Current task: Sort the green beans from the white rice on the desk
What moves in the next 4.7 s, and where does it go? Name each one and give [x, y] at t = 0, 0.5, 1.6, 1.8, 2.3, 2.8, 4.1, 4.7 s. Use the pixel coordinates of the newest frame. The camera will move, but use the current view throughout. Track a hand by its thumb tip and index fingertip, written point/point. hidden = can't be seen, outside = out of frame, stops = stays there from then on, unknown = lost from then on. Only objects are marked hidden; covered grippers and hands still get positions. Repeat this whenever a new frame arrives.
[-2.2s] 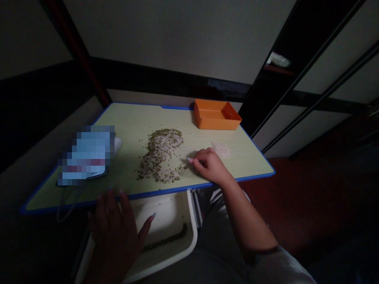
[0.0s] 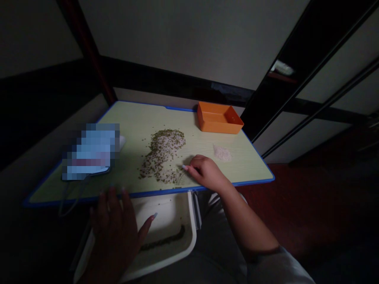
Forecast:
small fork: [180, 170] [178, 172] [162, 176] [166, 170] [191, 164] [192, 163] [165, 168] [160, 174]
right hand: [183, 168]/[193, 177] [181, 170]/[191, 180] [166, 172]/[177, 181] [170, 171]/[181, 180] [198, 160]/[206, 172] [199, 159]/[208, 171] [167, 169]/[175, 172] [161, 172]/[176, 169]

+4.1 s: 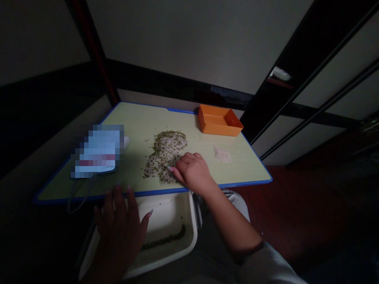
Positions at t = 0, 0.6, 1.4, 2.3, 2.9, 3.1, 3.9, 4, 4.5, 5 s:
small fork: [168, 168] [163, 174] [171, 182] [173, 188] [165, 178] [166, 165] [167, 142] [167, 140] [160, 157] [141, 160]
pile of mixed green beans and rice: [166, 153] [166, 153] [166, 153] [166, 153] [166, 153] [165, 149] [160, 145] [160, 144] [159, 142] [168, 141]
right hand: [170, 169]/[177, 172] [164, 172]/[178, 170] [175, 181]/[180, 181] [177, 190]/[184, 192] [164, 180]/[173, 179] [167, 167]/[174, 167] [169, 142]/[173, 142] [169, 140]/[173, 140] [162, 158]/[171, 159] [144, 161]/[152, 157]

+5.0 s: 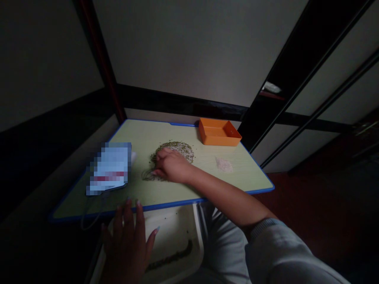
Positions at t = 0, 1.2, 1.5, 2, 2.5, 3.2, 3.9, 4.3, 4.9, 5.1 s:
small fork: [149, 174] [153, 152] [157, 159] [165, 171] [201, 164] [199, 173] [188, 178] [176, 186] [189, 178] [181, 184]
pile of mixed green beans and rice: [173, 154] [167, 157] [164, 161] [166, 161] [171, 160] stops
left hand: [150, 226]/[139, 207] [150, 226]/[139, 207] [151, 226]/[140, 207] [155, 226]/[139, 207] [160, 224]/[140, 205] [160, 222]/[140, 206] [159, 223]/[140, 205] stops
right hand: [152, 175]/[159, 170] [155, 148]/[161, 150] [160, 158]/[165, 159] [166, 171]/[172, 169] [207, 161]/[208, 168] [205, 171]/[207, 176] [192, 177]/[197, 184] [182, 186]/[188, 193] [195, 176]/[201, 185] [186, 182]/[192, 189]

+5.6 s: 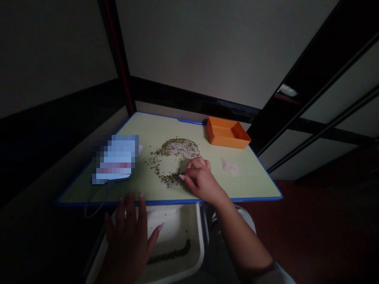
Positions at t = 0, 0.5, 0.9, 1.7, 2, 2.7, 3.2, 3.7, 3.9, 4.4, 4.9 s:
small fork: [176, 177] [175, 177] [172, 180] [175, 182] [158, 186] [198, 164] [204, 171] stops
right hand: [181, 178]/[186, 184] [179, 177]/[184, 182] [176, 180]/[182, 185] [180, 181]/[186, 187] [163, 183]/[169, 186] [204, 165]/[209, 172] [208, 170]/[213, 177] [209, 168]/[213, 176] [209, 169]/[212, 176] stops

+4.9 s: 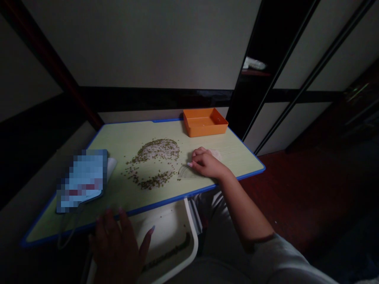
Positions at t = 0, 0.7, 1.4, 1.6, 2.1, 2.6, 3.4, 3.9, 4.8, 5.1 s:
small fork: [184, 166] [173, 176] [175, 167] [184, 155] [160, 163] [167, 155] [168, 153] [168, 155] [161, 162] [163, 162]
left hand: [150, 227]/[121, 212] [150, 226]/[121, 212] [148, 228]/[122, 213] [147, 228]/[121, 214] [146, 227]/[122, 214] [144, 226]/[122, 213] [141, 228]/[123, 213] [141, 229]/[122, 214] [141, 234]/[123, 214] [142, 233]/[123, 213]
right hand: [188, 165]/[193, 170] [177, 175]/[186, 179] [180, 167]/[184, 173] [187, 155]/[192, 159] [166, 159]/[170, 163] [171, 154]/[176, 160] [170, 151]/[177, 159] [171, 154]/[175, 161] [168, 159]/[178, 167] [168, 160]/[177, 166]

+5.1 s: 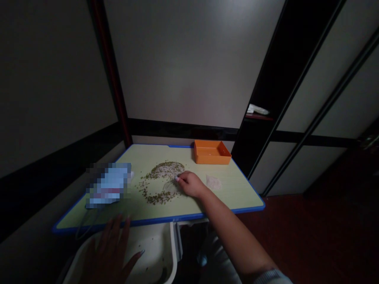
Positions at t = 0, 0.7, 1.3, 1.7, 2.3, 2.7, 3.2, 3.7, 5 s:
small fork: [171, 182] [181, 171] [171, 183] [168, 186] [165, 192] [166, 191] [162, 192] [179, 189] [176, 202]
right hand: [176, 181]/[182, 188] [184, 171]/[184, 177] [176, 181]/[177, 186] [171, 185]/[176, 191] [167, 192]/[175, 198] [170, 191]/[177, 198] [164, 192]/[172, 196] [184, 188]/[191, 194] [177, 206]/[178, 215]

